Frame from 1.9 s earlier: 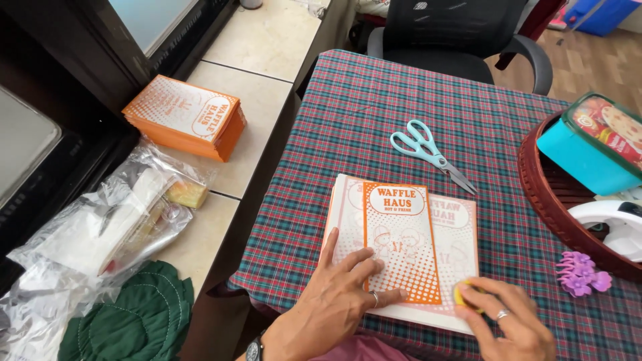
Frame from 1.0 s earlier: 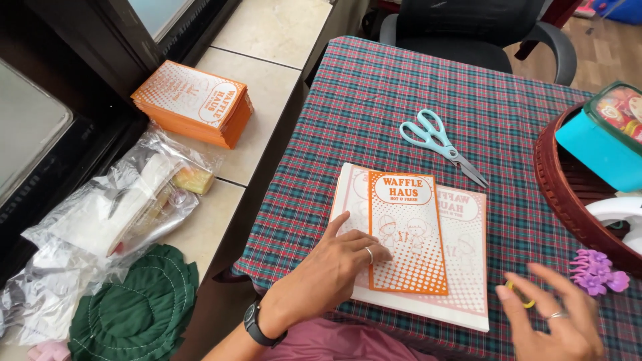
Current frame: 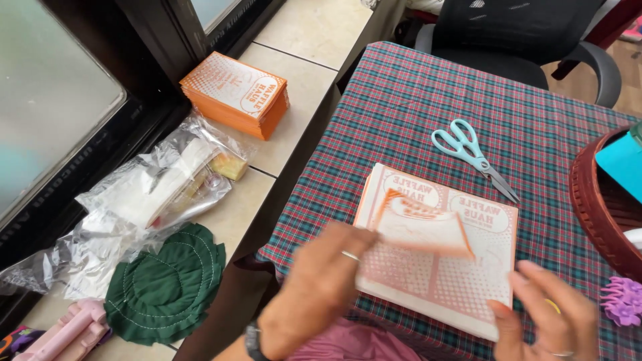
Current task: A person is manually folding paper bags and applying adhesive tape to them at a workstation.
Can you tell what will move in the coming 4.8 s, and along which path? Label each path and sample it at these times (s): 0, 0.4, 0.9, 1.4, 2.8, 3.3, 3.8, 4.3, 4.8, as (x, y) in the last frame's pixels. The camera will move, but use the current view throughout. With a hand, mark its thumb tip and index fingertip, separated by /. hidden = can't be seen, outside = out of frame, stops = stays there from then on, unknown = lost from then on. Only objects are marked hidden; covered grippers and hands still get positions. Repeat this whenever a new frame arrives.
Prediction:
folded orange and white paper bag: (423, 225) (283, 211) stops
unfolded printed paper sheet: (437, 259) (437, 259) (437, 259) (437, 259) (437, 259) (437, 259) (437, 259) (437, 247) (437, 245)
left hand: (347, 251)/(372, 236) (231, 195)/(238, 191) (361, 278)/(361, 236) (432, 312)/(431, 283) (362, 290)/(357, 264) (363, 287)/(359, 267) (361, 287)/(359, 268) (364, 273)/(359, 269) (364, 275)/(359, 270)
right hand: (496, 297)/(514, 277) (504, 296)/(504, 284) (458, 324)/(472, 296) (452, 225)/(466, 187) (490, 342)/(507, 312) (489, 341)/(504, 312) (492, 336)/(504, 316) (496, 334)/(508, 318) (482, 312)/(481, 303)

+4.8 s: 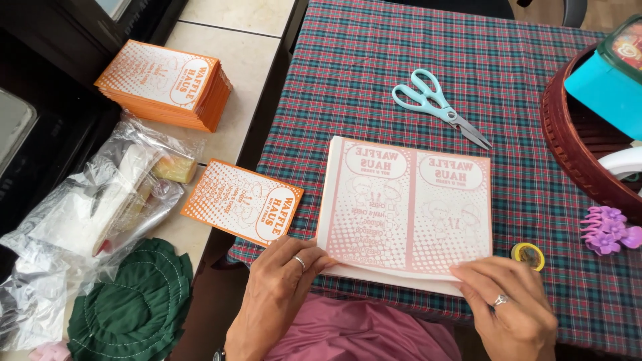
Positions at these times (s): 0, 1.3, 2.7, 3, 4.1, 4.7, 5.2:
unfolded printed paper sheet: (409, 210) (407, 214) (428, 201) (444, 185) (437, 190) (443, 184) (439, 185)
left hand: (330, 261)/(324, 256) (345, 282)/(322, 237) (340, 208)/(343, 206) (346, 215)/(347, 192) (373, 210)/(365, 195) (373, 209)/(363, 206) (375, 209)/(366, 199)
right hand: (459, 274)/(456, 265) (440, 294)/(448, 273) (503, 249)/(532, 194) (490, 236)/(511, 229) (473, 225)/(496, 207) (479, 218)/(502, 200) (477, 215)/(500, 198)

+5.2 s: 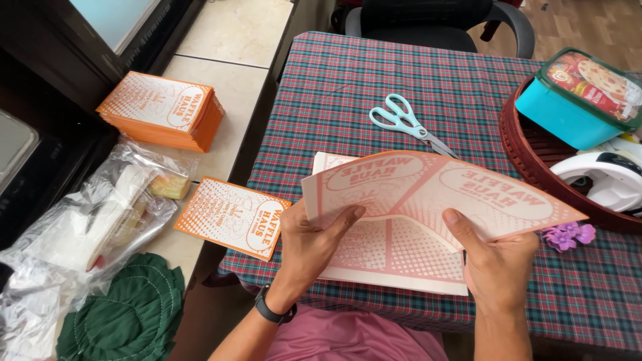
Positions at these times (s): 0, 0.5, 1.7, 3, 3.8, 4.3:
unfolded printed paper sheet: (416, 191) (418, 187) (400, 192) (390, 209) stops
left hand: (359, 209)/(351, 202) (359, 204)/(353, 194) (351, 204)/(332, 219) (355, 258)/(359, 259) (330, 260)/(318, 258) (325, 257)/(315, 257)
right hand: (449, 213)/(466, 197) (450, 214)/(475, 190) (456, 229)/(463, 215) (392, 268)/(395, 259) (377, 264)/(381, 263) (379, 263)/(384, 263)

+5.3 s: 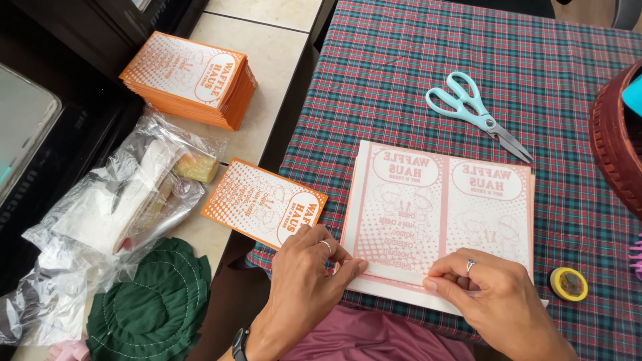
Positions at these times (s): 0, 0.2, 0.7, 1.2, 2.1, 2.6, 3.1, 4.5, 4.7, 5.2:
small round yellow tape roll: (569, 284) (569, 284) (569, 284) (569, 284) (569, 284) (569, 284) (569, 284) (569, 284) (569, 284) (465, 298)
unfolded printed paper sheet: (442, 218) (442, 217) (442, 215) (443, 215) (449, 221) (452, 222) (453, 223) (452, 224) (455, 225) (450, 223)
left hand: (361, 262)/(341, 267) (362, 261)/(341, 267) (363, 260)/(343, 268) (355, 261)/(342, 254) (380, 309)/(403, 278) (389, 303)/(436, 286) (393, 299)/(445, 286) (399, 292)/(460, 285) (396, 294)/(459, 286) (405, 298)/(453, 283)
right hand: (428, 282)/(432, 284) (428, 282)/(433, 284) (429, 283)/(432, 282) (428, 283)/(432, 282) (429, 286)/(439, 283) (464, 292)/(470, 287) (460, 289)/(469, 286) (536, 298)/(540, 281) (560, 291)/(576, 278) (465, 319)/(473, 304)

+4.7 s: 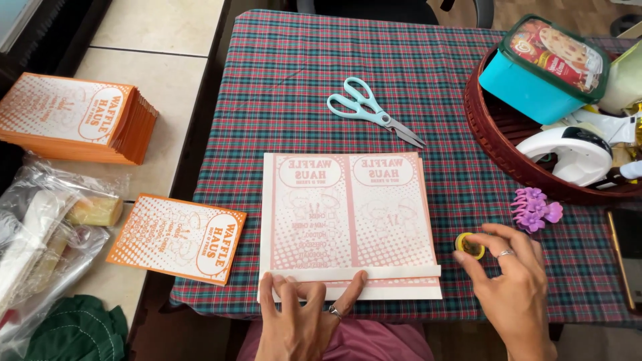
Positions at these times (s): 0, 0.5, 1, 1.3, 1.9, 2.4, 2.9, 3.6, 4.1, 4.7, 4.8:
small round yellow tape roll: (469, 246) (378, 280) (376, 286) (433, 276) (428, 281) (360, 284) (359, 284) (309, 277) (321, 276) (228, 270) (295, 270)
left hand: (315, 293)/(366, 271) (325, 295)/(360, 269) (327, 300)/(360, 270) (324, 300)/(360, 269) (326, 306)/(361, 271) (312, 313)/(334, 277) (334, 308)/(318, 279) (341, 312)/(316, 275) (342, 302)/(334, 272) (248, 279)/(238, 267) (293, 293)/(288, 277)
right hand: (461, 254)/(469, 239) (375, 300)/(378, 285) (370, 302)/(373, 287) (415, 291)/(418, 279) (419, 289)/(427, 276) (347, 300)/(349, 284) (344, 305)/(342, 273) (316, 294)/(315, 258) (347, 317)/(351, 281) (343, 310)/(348, 279) (344, 309)/(347, 278)

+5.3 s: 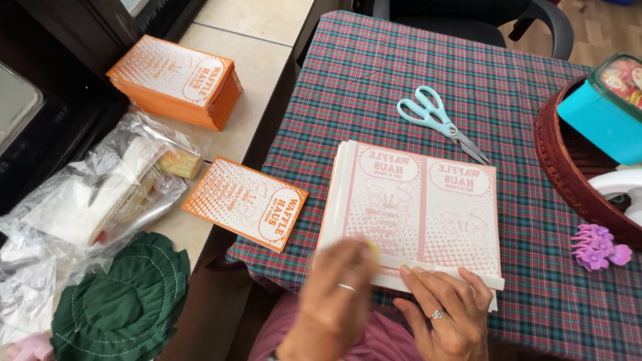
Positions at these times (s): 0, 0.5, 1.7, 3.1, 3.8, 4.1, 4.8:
small round yellow tape roll: (370, 249) (311, 159) (310, 166) stops
unfolded printed paper sheet: (422, 215) (421, 216) (422, 217) (401, 197) stops
left hand: (355, 268)/(358, 255) (306, 168)/(313, 166) (351, 267)/(344, 285) (414, 274)/(404, 286) (418, 292)/(423, 275) (447, 274)/(436, 278) (447, 269)/(430, 266)
right hand: (399, 298)/(404, 271) (395, 297)/(401, 273) (392, 299)/(401, 271) (473, 274)/(472, 259) (465, 287)/(466, 282) (462, 286)/(464, 281) (470, 281)/(471, 281)

